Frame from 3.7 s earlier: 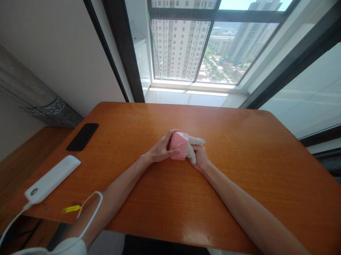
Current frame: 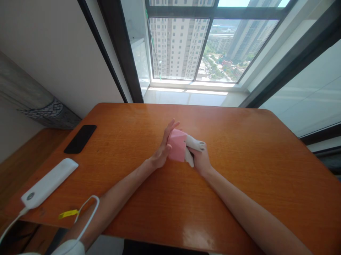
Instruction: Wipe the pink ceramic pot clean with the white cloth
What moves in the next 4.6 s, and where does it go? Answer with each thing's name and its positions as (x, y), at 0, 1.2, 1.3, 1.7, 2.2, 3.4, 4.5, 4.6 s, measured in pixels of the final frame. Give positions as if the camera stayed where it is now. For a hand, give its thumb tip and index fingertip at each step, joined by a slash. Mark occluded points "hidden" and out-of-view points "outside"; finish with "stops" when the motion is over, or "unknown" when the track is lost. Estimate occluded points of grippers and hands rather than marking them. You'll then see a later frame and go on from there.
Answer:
pink ceramic pot: (177, 145) (183, 144) (186, 145) (181, 145) (184, 144) (188, 146) (197, 151) (198, 153)
white cloth: (192, 148) (198, 144) (200, 143) (192, 151) (200, 150) (209, 148) (224, 160) (224, 157)
left hand: (169, 145)/(177, 124) (181, 141)/(180, 123) (191, 162)/(185, 129) (178, 127)/(186, 130) (180, 138)/(184, 125) (192, 165)/(189, 132) (203, 185)/(198, 119) (205, 199)/(210, 144)
right hand: (182, 146)/(186, 153) (185, 143)/(186, 149) (184, 141)/(185, 144) (186, 149)/(186, 156) (187, 150)/(186, 155) (188, 146)/(190, 152) (201, 149)/(200, 158) unknown

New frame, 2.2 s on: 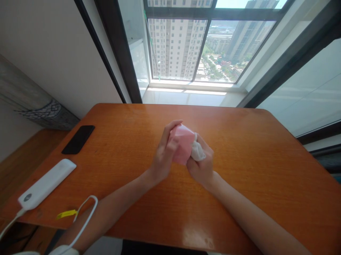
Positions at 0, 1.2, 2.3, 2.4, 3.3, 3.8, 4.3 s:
pink ceramic pot: (181, 144) (185, 146) (193, 151) (194, 152) (195, 153) (189, 142) (176, 141)
white cloth: (197, 150) (206, 147) (220, 159) (220, 156) (220, 137) (207, 164) (189, 159)
left hand: (177, 138)/(181, 125) (189, 165)/(186, 132) (197, 183)/(194, 119) (200, 197)/(206, 144) (204, 195)/(206, 146) (188, 136)/(188, 113) (172, 121)/(192, 134)
right hand: (184, 150)/(183, 155) (185, 146)/(187, 151) (198, 149)/(196, 158) unknown

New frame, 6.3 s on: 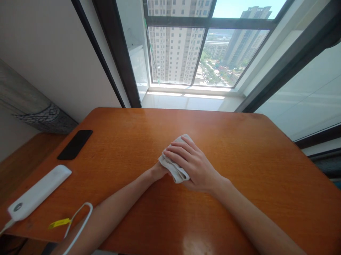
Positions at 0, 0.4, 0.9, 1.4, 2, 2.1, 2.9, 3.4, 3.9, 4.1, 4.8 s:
pink ceramic pot: (178, 159) (177, 164) hidden hidden (181, 162) (179, 164) (180, 163) (182, 162) (182, 163) (177, 166) (181, 162)
white cloth: (175, 160) (180, 155) (177, 164) (176, 163) (186, 146) (183, 150) (184, 150) (188, 144) (188, 144) (177, 156) (184, 144)
left hand: (181, 153)/(179, 145) (185, 164)/(184, 155) (181, 153)/(182, 150) (181, 152)/(181, 151) (189, 168)/(187, 158) (187, 168)/(186, 156) (188, 167)/(187, 157) (187, 169)/(188, 156) (187, 170)/(187, 155) (189, 166)/(185, 158) (185, 167)/(186, 153)
right hand: (173, 172)/(162, 155) (182, 165)/(171, 151) (176, 183)/(163, 161) (176, 184)/(163, 162) (192, 152)/(178, 145) (187, 157)/(175, 148) (188, 157)/(176, 149) (193, 148)/(182, 143) (194, 145)/(182, 143) (177, 169)/(165, 157) (191, 142)/(178, 143)

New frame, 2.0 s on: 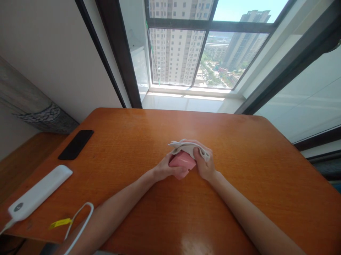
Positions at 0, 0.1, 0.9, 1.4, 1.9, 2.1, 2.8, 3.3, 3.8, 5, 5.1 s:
white cloth: (188, 147) (185, 152) (186, 151) (190, 145) (189, 145) (179, 157) (186, 145) (183, 149) (180, 152) (186, 145) (175, 159)
left hand: (190, 169)/(188, 159) (189, 169)/(187, 157) (190, 168)/(188, 158) (189, 171)/(189, 157) (188, 171)/(189, 156) (191, 167)/(186, 159) (187, 168)/(187, 154) (187, 166)/(186, 154) (188, 163)/(187, 156) (190, 166)/(187, 152) (185, 155)/(182, 151)
right hand: (194, 153)/(180, 146) (189, 158)/(177, 149) (190, 158)/(178, 150) (195, 149)/(183, 145) (196, 146)/(183, 144) (179, 170)/(167, 158) (193, 143)/(179, 144) (185, 154)/(174, 150) (182, 161)/(172, 153) (190, 147)/(179, 143) (175, 179)/(164, 163)

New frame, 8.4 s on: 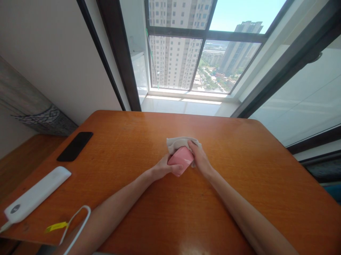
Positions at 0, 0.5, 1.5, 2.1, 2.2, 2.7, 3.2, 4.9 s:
white cloth: (183, 144) (183, 144) (182, 143) (177, 152) (175, 157) (175, 157) (185, 143) (185, 146)
left hand: (184, 170)/(186, 155) (185, 171)/(187, 157) (183, 166)/(184, 150) (186, 167)/(185, 153) (187, 167)/(185, 159) (184, 162)/(181, 152) (184, 169)/(184, 154) (186, 173)/(185, 161)
right hand: (189, 140)/(179, 146) (192, 138)/(184, 143) (185, 149)/(174, 146) (177, 163)/(167, 155) (173, 175)/(163, 161) (172, 175)/(162, 161) (193, 142)/(180, 147) (189, 150)/(177, 148)

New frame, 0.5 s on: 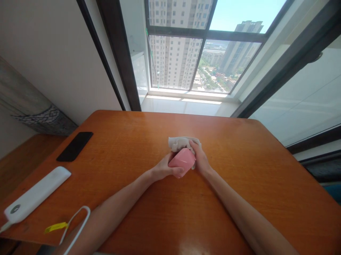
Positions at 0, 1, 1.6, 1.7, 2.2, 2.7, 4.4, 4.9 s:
white cloth: (184, 144) (182, 143) (177, 152) (175, 157) (175, 157) (185, 143) stops
left hand: (185, 171)/(187, 156) (183, 166)/(184, 150) (186, 167)/(186, 153) (187, 167)/(186, 159) (184, 161)/(181, 152) (185, 169)/(184, 153) (187, 173)/(185, 160) (187, 172)/(186, 157)
right hand: (193, 138)/(184, 143) (185, 149)/(174, 146) (177, 163)/(168, 155) (174, 175)/(163, 160) (173, 175)/(163, 160) (193, 142)/(181, 146) (190, 150)/(177, 147) (191, 144)/(178, 144)

